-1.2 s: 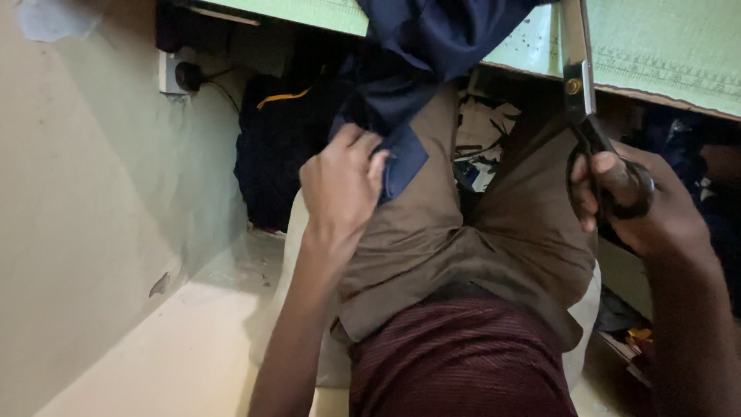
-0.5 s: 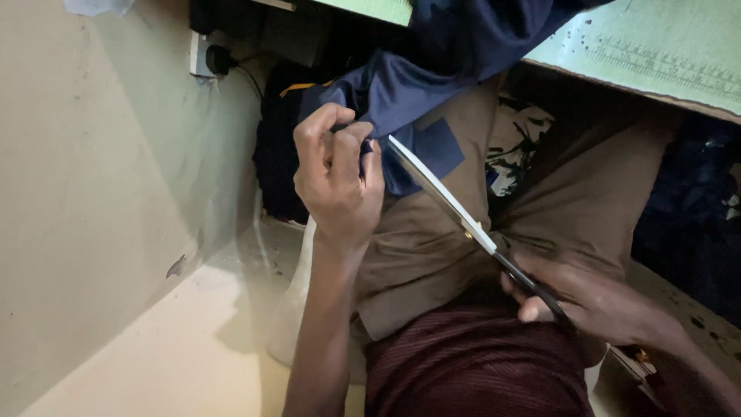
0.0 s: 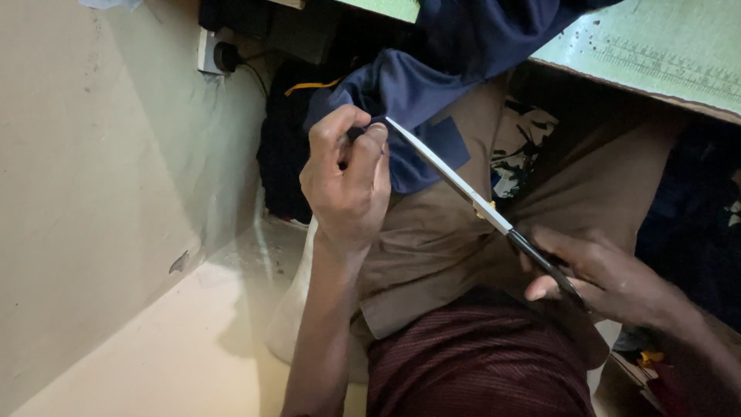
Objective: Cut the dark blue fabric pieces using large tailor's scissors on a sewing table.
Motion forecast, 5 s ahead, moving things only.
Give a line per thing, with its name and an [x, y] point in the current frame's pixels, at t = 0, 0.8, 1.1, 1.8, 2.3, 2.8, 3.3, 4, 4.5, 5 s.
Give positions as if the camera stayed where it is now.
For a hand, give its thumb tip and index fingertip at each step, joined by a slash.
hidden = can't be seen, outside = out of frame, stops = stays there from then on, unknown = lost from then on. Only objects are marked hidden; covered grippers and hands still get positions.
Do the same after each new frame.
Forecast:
large black-handled tailor's scissors: [491, 214] [535, 220] [505, 228] [503, 227] [522, 218] [512, 204] [515, 195] [573, 185] [582, 166] [583, 171]
dark blue fabric piece: [446, 67] [483, 40] [482, 42] [477, 41] [468, 18] [463, 25] [457, 22] [457, 12] outside [475, 5]
left hand: [365, 123]/[379, 134] [441, 110]/[438, 109] [430, 106]/[442, 108] [439, 111]/[440, 118] [464, 93]/[461, 63] [417, 93]/[433, 82] [404, 87]/[437, 84] [452, 90]/[446, 79] [476, 66]/[462, 66] [508, 107]/[503, 92]
right hand: [522, 293]/[534, 279] [567, 302]/[536, 297] [541, 309]/[513, 307] [523, 305]/[524, 307] [548, 298]/[523, 295] [545, 285]/[522, 274] [540, 279]/[542, 268] [588, 262]/[570, 267] [586, 229]/[563, 250] [584, 236]/[564, 256]

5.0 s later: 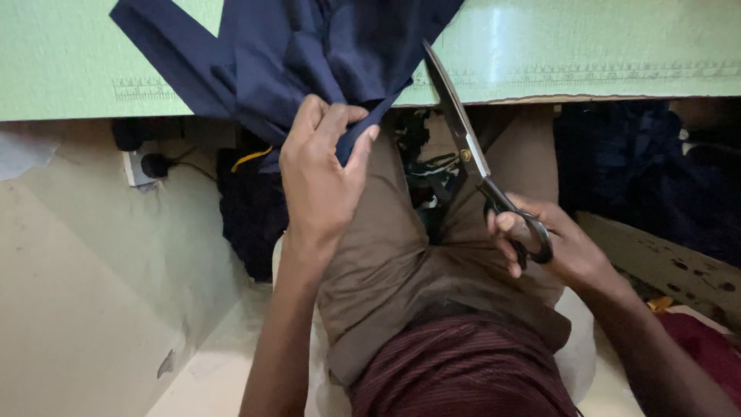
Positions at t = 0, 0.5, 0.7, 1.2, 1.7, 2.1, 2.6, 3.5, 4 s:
large black-handled tailor's scissors: [475, 158] [447, 223] [440, 220] [440, 222] [469, 199] [467, 165] [482, 194] [510, 173] [459, 240]
dark blue fabric piece: [307, 60] [296, 71] [294, 74] [291, 78] [294, 58] [307, 49] [345, 12] [381, 15] [349, 60]
left hand: [375, 129]/[364, 118] [347, 123]/[358, 123] [347, 130]/[354, 132] [343, 124]/[349, 132] [324, 125]/[336, 127] [365, 121]/[343, 114] [308, 119]/[331, 66] [352, 124]/[363, 114] [387, 110]/[391, 103]
right hand: [496, 215]/[489, 238] [488, 295]/[468, 296] [481, 294]/[469, 296] [470, 295]/[472, 299] [493, 273]/[482, 277] [492, 223]/[485, 249] [500, 256]/[496, 268] [518, 240]/[502, 247] [476, 313]/[475, 309]

